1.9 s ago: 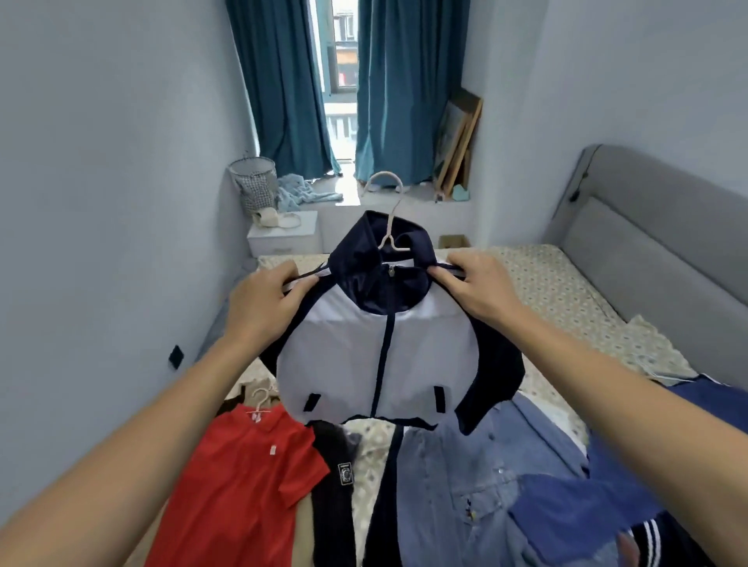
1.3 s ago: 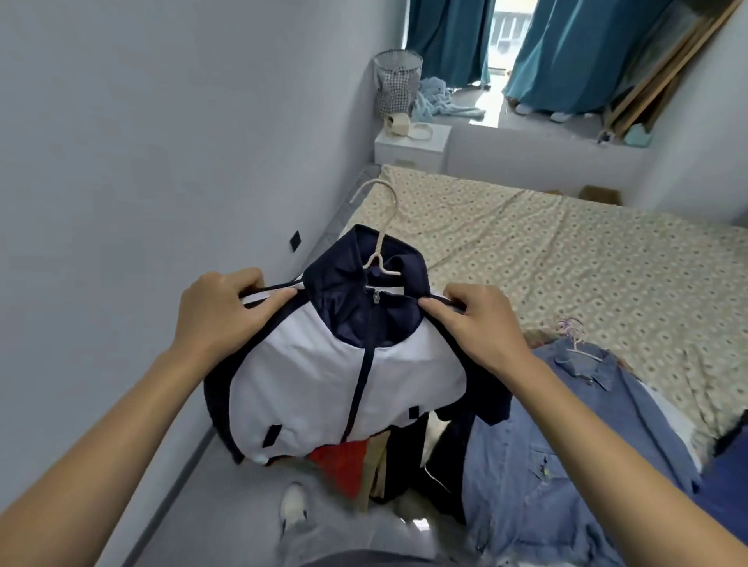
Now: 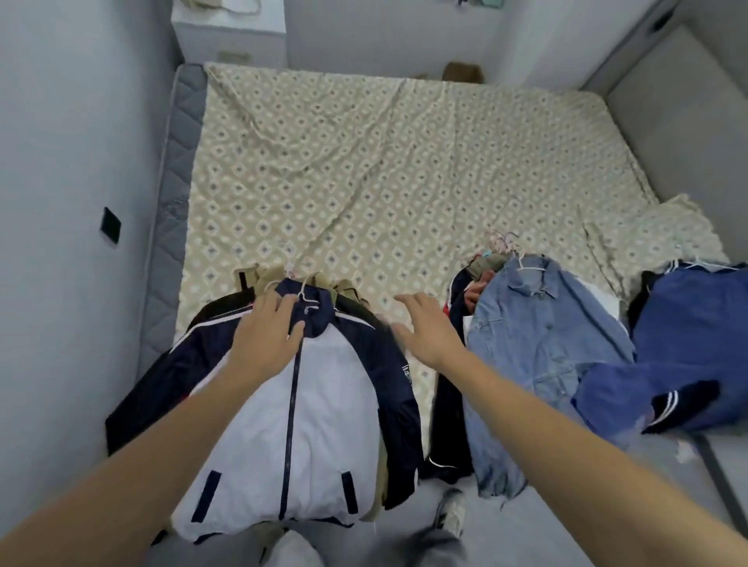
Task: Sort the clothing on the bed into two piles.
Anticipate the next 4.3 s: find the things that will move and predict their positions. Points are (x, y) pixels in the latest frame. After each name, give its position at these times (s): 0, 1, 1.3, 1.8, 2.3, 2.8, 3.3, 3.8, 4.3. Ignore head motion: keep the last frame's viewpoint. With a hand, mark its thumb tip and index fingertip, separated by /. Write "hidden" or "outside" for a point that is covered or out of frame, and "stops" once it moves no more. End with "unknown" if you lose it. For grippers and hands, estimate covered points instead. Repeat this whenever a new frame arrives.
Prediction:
navy and white zip jacket on hanger: (294, 409) (271, 384) stops
blue denim jacket on hanger: (543, 357) (543, 357) (534, 349) (570, 342) (683, 389) outside outside outside (313, 535)
left hand: (298, 325)/(290, 305) (523, 284)/(500, 282) (511, 290)/(495, 278) (550, 280)/(547, 285) (688, 313)/(663, 325) outside unknown
right hand: (394, 320)/(398, 297) (583, 287)/(581, 272) (563, 283)/(564, 275) (606, 282)/(611, 279) outside outside outside unknown

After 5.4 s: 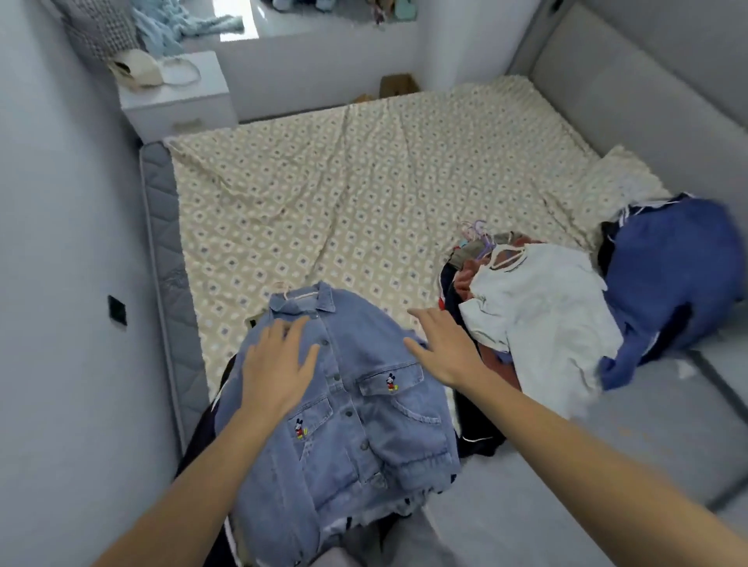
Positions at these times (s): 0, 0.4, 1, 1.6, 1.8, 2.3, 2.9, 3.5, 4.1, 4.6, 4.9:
white T-shirt on hanger: (549, 321) (549, 321) (549, 321) (549, 321) (549, 321) (549, 321) (542, 320) (593, 297) outside outside (636, 388)
left hand: (312, 345)/(300, 324) (492, 357)/(478, 312) (697, 412)/(648, 358) (639, 299)/(597, 277) (617, 271)/(578, 258) (543, 254)/(518, 249) (493, 269)/(481, 279) (554, 243)/(545, 263) (689, 172)/(654, 212) (702, 149)/(595, 207) (479, 230)/(401, 275)
right hand: (407, 337)/(412, 312) (583, 383)/(586, 348) outside/(747, 385) (699, 305)/(693, 282) (686, 283)/(679, 263) (580, 247)/(574, 234) (542, 255)/(543, 247) (606, 228)/(603, 231) outside (710, 88)/(721, 101) (611, 157)/(647, 165)

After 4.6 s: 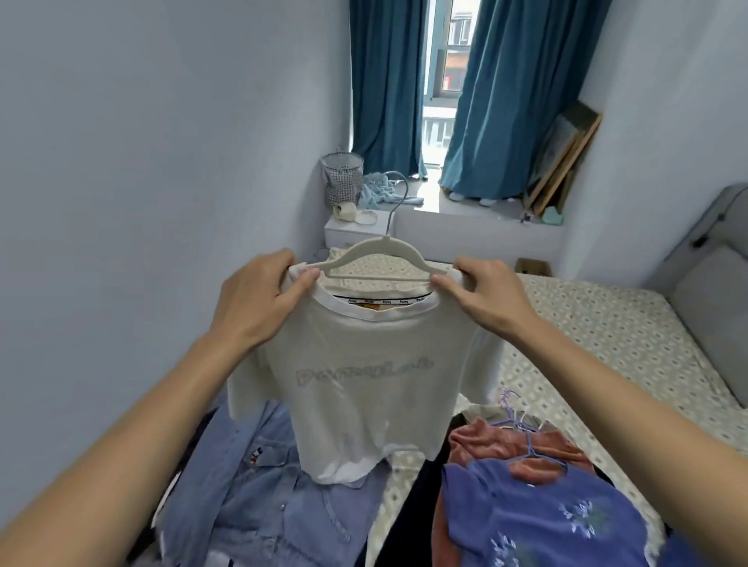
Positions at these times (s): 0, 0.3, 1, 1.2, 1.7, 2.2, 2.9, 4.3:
white T-shirt on hanger: (368, 380) (300, 370) (206, 473) (175, 529) outside (240, 500) (285, 479) (276, 480)
left hand: (312, 268)/(288, 281) (243, 270)/(228, 281) (55, 396)/(47, 403) outside outside (190, 371)/(173, 380) (260, 351)/(256, 351) (508, 450)/(490, 443)
right hand: (437, 274)/(471, 290) (362, 285)/(396, 302) (216, 423)/(254, 451) (165, 502)/(212, 542) (145, 493)/(196, 525) (266, 392)/(290, 411) (323, 380)/(335, 367) (566, 464)/(570, 450)

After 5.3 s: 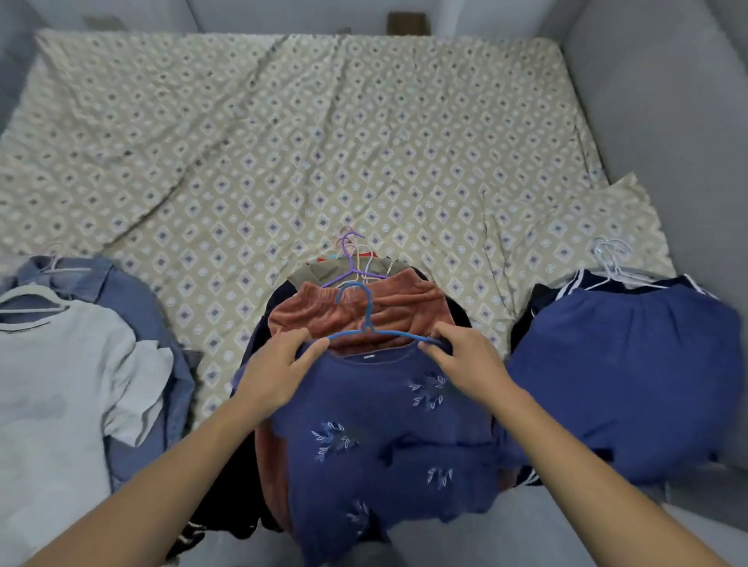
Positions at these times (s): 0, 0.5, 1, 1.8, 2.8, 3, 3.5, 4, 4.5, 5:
blue floral top on hanger: (380, 433) outside outside outside outside outside (27, 468) (44, 434) stops
left hand: (326, 339)/(301, 362) outside unknown
right hand: (423, 343)/(444, 354) outside/(62, 543) outside unknown

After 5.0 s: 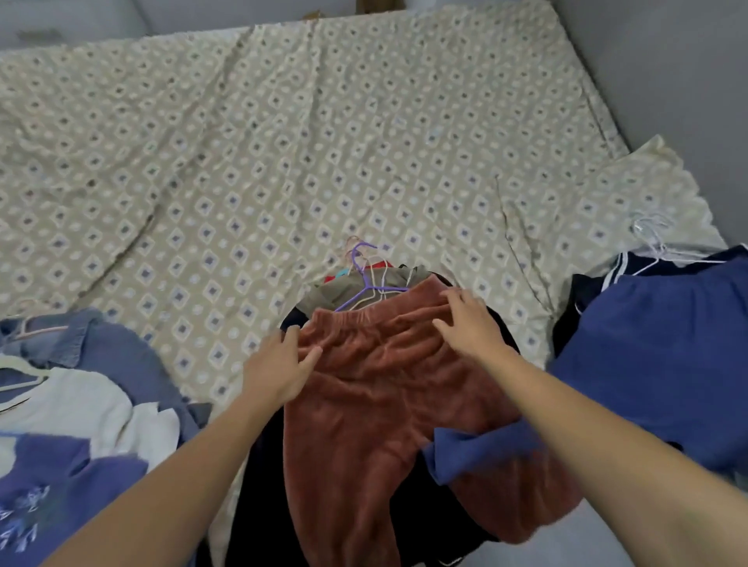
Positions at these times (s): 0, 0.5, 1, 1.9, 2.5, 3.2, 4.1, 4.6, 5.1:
rust velvet pants on hanger: (392, 397) (398, 388) (409, 401) outside outside outside (640, 363) (643, 340) (643, 340)
left hand: (320, 345)/(300, 331) (323, 333)/(302, 346) (317, 329)/(296, 362) unknown
right hand: (434, 318)/(444, 294) (429, 304)/(442, 288) (456, 308)/(483, 288) unknown

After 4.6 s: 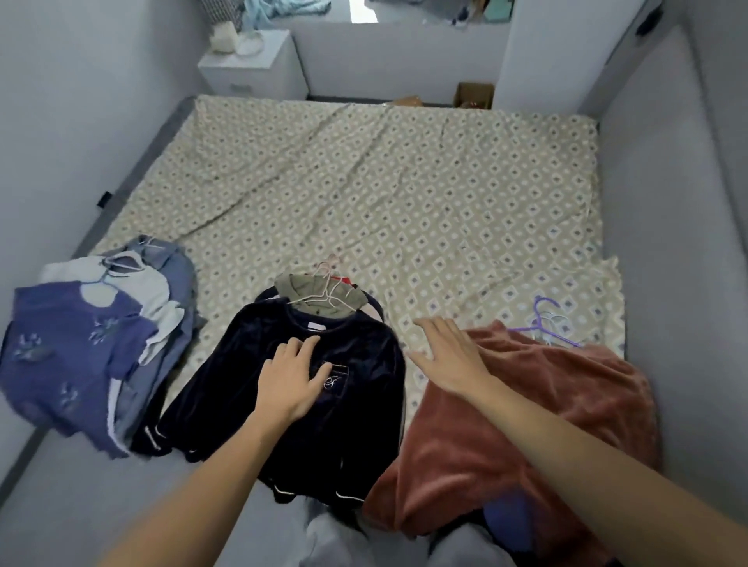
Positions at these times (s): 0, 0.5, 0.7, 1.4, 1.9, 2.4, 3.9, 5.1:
dark navy velvet top on hanger: (316, 403) (316, 403) (304, 404) (303, 411) (263, 423) (108, 460) outside outside
left hand: (330, 361)/(315, 338) (254, 314)/(251, 301) (259, 305)/(257, 294) (266, 319)/(263, 306) (152, 346)/(142, 363) outside outside outside
right hand: (410, 350)/(417, 321) (342, 325)/(358, 310) (345, 326)/(356, 306) (323, 330)/(337, 332) (254, 353)/(280, 357) (18, 364)/(79, 375) outside outside

